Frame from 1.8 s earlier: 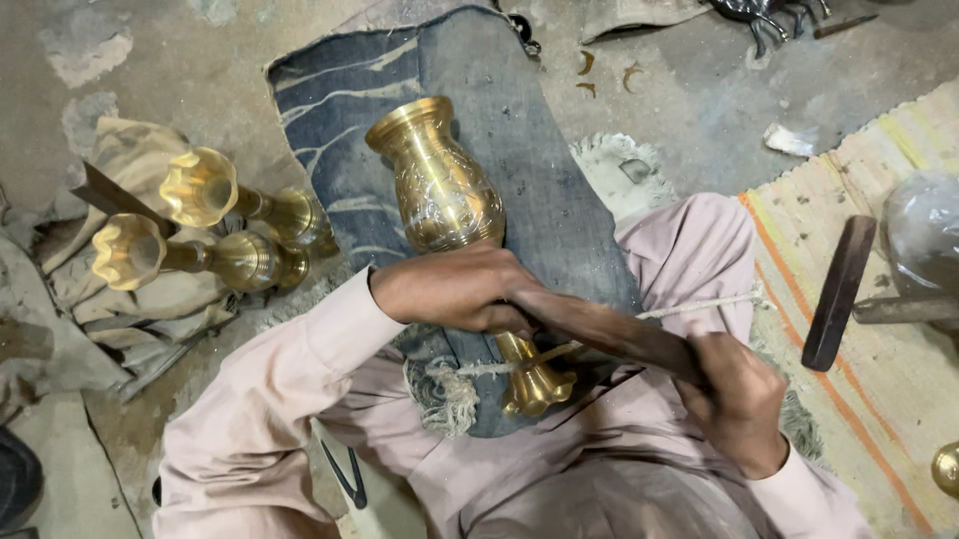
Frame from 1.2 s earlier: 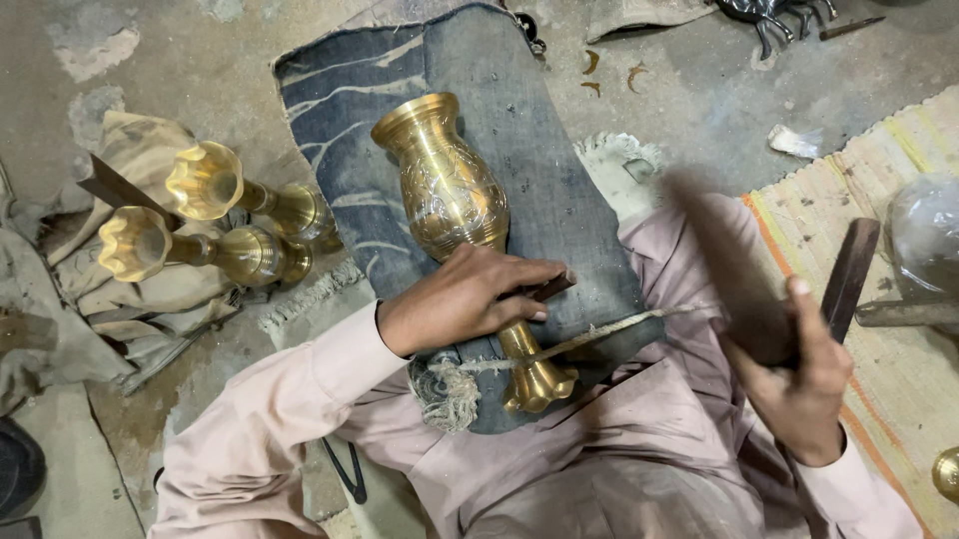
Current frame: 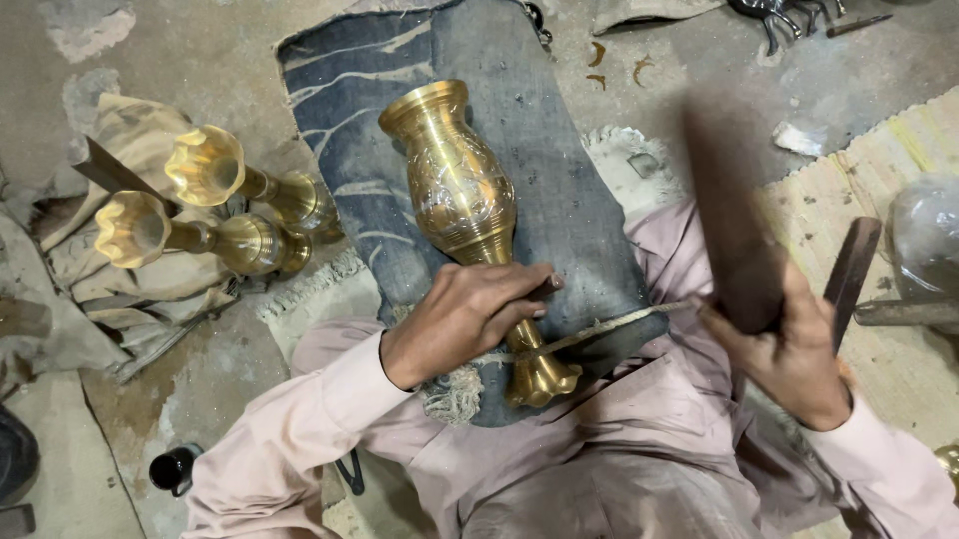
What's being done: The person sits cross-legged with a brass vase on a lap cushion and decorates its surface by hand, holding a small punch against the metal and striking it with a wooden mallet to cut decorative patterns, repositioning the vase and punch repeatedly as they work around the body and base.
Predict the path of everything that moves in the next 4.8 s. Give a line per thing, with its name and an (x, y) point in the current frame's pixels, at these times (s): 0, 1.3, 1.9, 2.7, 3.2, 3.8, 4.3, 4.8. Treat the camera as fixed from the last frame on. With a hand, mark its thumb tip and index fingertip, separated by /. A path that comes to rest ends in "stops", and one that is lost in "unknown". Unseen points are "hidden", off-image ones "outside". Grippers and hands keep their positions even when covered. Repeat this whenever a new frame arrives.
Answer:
wooden mallet: (731, 217) (666, 294) (642, 330) (713, 287) (598, 318) (666, 346) (666, 293) (675, 282)
small metal punch: (545, 286) (559, 311) (553, 308) (544, 303) (542, 315) (540, 330) (531, 282) (533, 297)
left hand: (532, 311)/(542, 275) (531, 317)/(576, 291) (513, 314)/(569, 301) (532, 321)/(560, 288) (512, 321)/(565, 299) (498, 327)/(554, 317) (533, 316)/(548, 273) (526, 319)/(539, 281)
right hand: (699, 311)/(732, 257) (721, 337)/(772, 288) (682, 351)/(684, 316) (697, 340)/(759, 294) (700, 346)/(709, 321) (687, 354)/(708, 327) (740, 337)/(765, 279) (711, 298)/(700, 274)

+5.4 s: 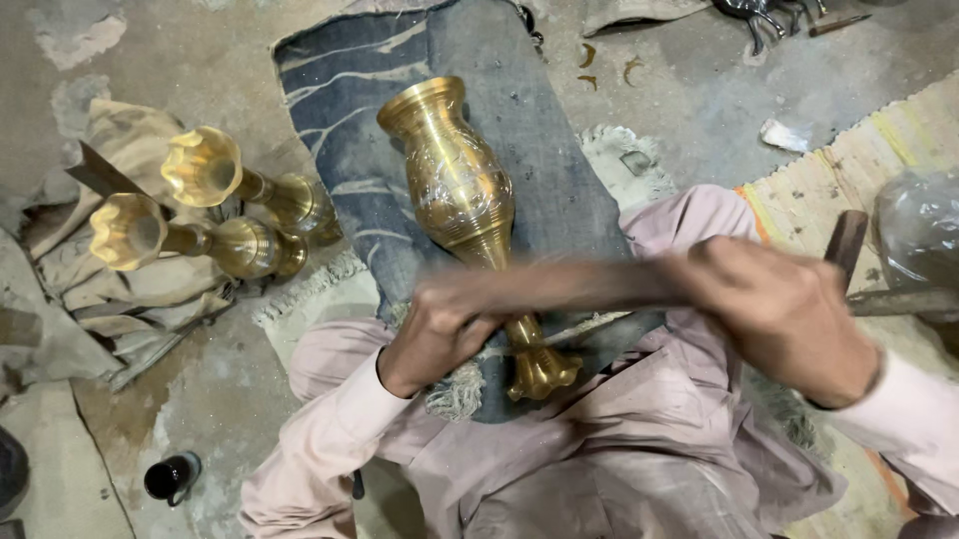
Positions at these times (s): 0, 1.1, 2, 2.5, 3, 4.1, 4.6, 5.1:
wooden mallet: (577, 286) (764, 236) hidden hidden hidden hidden hidden hidden
engraved brass vase: (470, 222) (470, 222) (473, 224) (466, 209) outside (600, 30) stops
frayed white rope: (584, 325) (603, 317) (599, 358) (595, 347) (606, 328) (606, 328) (607, 322) (608, 314)
left hand: (504, 314)/(520, 294) (500, 358)/(497, 333) (551, 426)/(558, 408) (522, 420)/(528, 395) (513, 379)/(518, 365) (511, 369)/(508, 359) (517, 362)/(515, 349) (530, 350)/(529, 338)
right hand: (704, 291)/(662, 239) (742, 242)/(764, 238) (516, 272)/(477, 273) (467, 241)/(453, 222) outside unknown

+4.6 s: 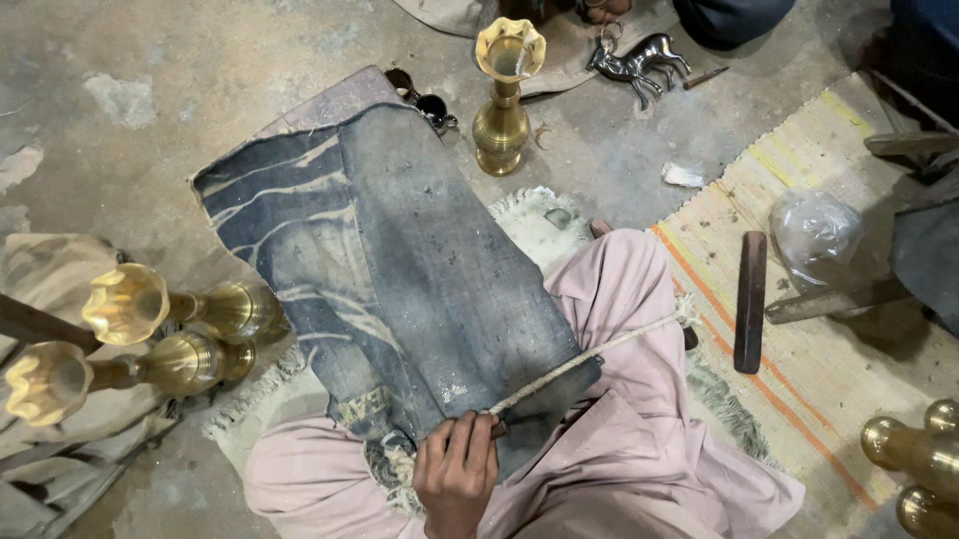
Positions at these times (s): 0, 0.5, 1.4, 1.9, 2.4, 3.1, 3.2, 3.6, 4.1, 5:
wooden mallet: hidden hidden hidden hidden hidden hidden hidden (775, 284) (584, 325) (675, 258)
small metal punch: (496, 428) hidden hidden hidden (406, 388) (498, 290) (499, 293) (509, 314) (502, 313) (506, 328)
engraved brass vase: hidden hidden (404, 304) (382, 290) stops
frayed white rope: (562, 370) (560, 361) (570, 357) (555, 388) (551, 375) stops
left hand: (485, 423)/(481, 411) (495, 409)/(492, 398) (504, 470)/(505, 458) (484, 426)/(477, 409) (414, 394)/(404, 366) (499, 334)/(482, 306) (499, 337)/(496, 295) (493, 354)/(518, 294) (497, 350)/(516, 295) (490, 365)/(520, 313)

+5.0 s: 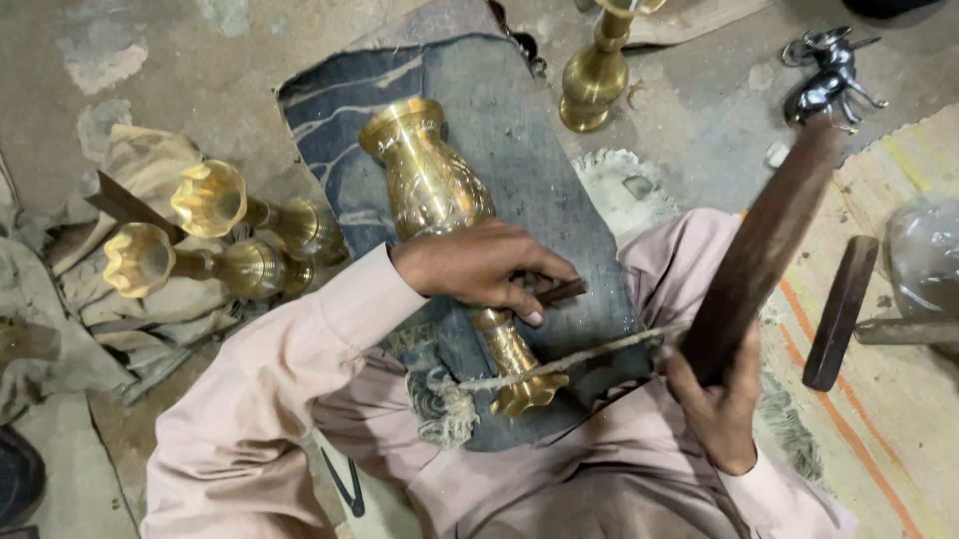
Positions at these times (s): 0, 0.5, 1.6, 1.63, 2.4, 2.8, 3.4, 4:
wooden mallet: (761, 252) (693, 279) (862, 225) (778, 273) (832, 284) (803, 261) (592, 295) (590, 298)
small metal punch: (559, 293) (559, 279) (555, 286) (555, 289) (550, 314) (545, 292) hidden hidden
left hand: (536, 327)/(576, 281) (540, 314)/(565, 257) (545, 319)/(572, 276) (546, 322)/(575, 278) (535, 337)/(574, 300) (539, 325)/(558, 276) (533, 321)/(539, 287) (517, 327)/(539, 296)
right hand: (673, 352)/(714, 313) (690, 348)/(727, 301) (723, 326)/(770, 288) (707, 334)/(734, 298) (701, 336)/(739, 309) (707, 321)/(732, 297) (700, 319)/(708, 285) (708, 320)/(709, 295)

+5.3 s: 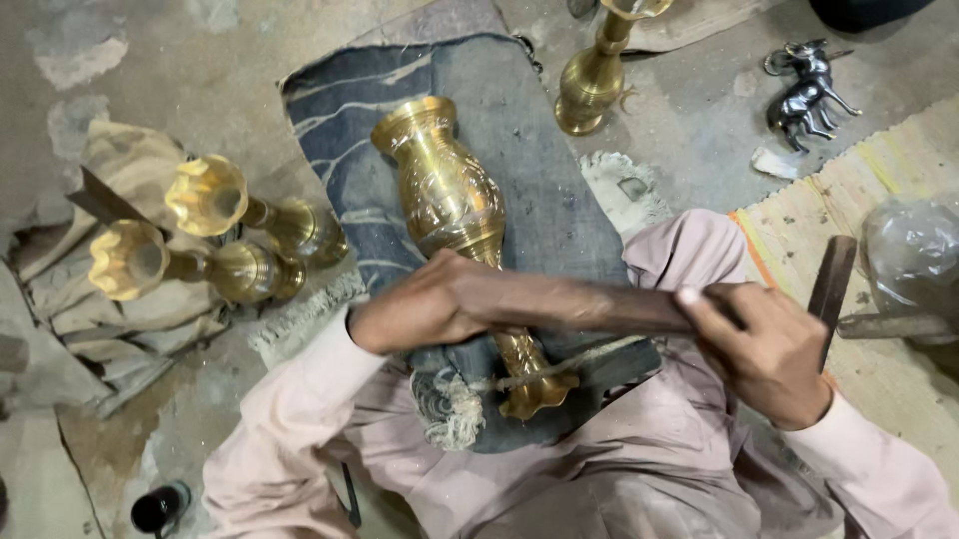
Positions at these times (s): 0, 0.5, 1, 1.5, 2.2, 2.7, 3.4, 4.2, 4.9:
wooden mallet: (581, 304) (618, 277) (694, 211) (567, 298) (736, 249) (691, 260) (797, 269) (655, 288) (598, 304)
small metal punch: hidden hidden (509, 303) (444, 232) (349, 126) (407, 100) (551, 272) (556, 291) (547, 303)
left hand: (514, 314)/(545, 306) (518, 327)/(533, 289) (508, 326)/(512, 297) (491, 324)/(498, 306) (381, 125)/(372, 100) (404, 115)/(398, 85) (544, 317)/(564, 266) (541, 322)/(572, 281) (531, 332)/(562, 297)
right hand: (699, 334)/(687, 296) (705, 302)/(721, 286) (699, 300)/(711, 243) (698, 310)/(682, 258) (694, 346)/(725, 302) (668, 355)/(691, 313) (677, 379)/(694, 344) (633, 363)/(697, 304) (632, 358)/(666, 316)

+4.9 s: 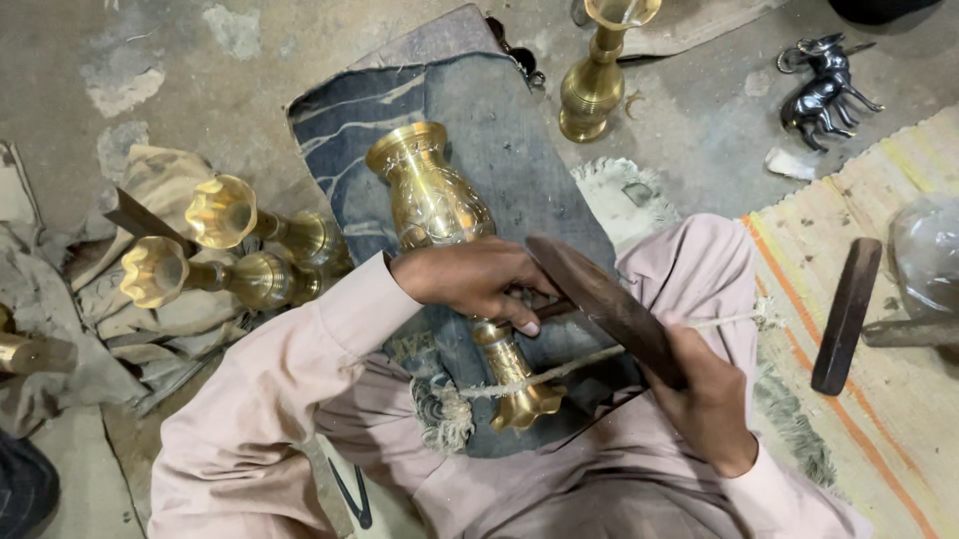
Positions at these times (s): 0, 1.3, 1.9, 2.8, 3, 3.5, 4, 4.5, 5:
wooden mallet: (607, 310) (699, 292) (609, 302) (660, 335) (599, 319) (601, 293) (872, 243) (622, 293) (699, 278)
small metal punch: (551, 310) (548, 298) (546, 310) (541, 336) (539, 331) (534, 319) (530, 306) (528, 317) (331, 194)
left hand: (535, 338)/(567, 303) (538, 329)/(559, 284) (533, 335)/(563, 301) (517, 347)/(557, 326) (524, 334)/(552, 311) (524, 333)/(536, 305) (525, 332)/(539, 293) (518, 337)/(529, 309) (370, 195)/(360, 171)
right hand: (643, 365)/(677, 323) (655, 337)/(692, 306) (670, 340)/(695, 308) (671, 359)/(689, 344) (684, 364)/(688, 320) (690, 334)/(697, 276) (729, 298)/(819, 250) (693, 323)/(696, 285) (656, 390)/(666, 357)

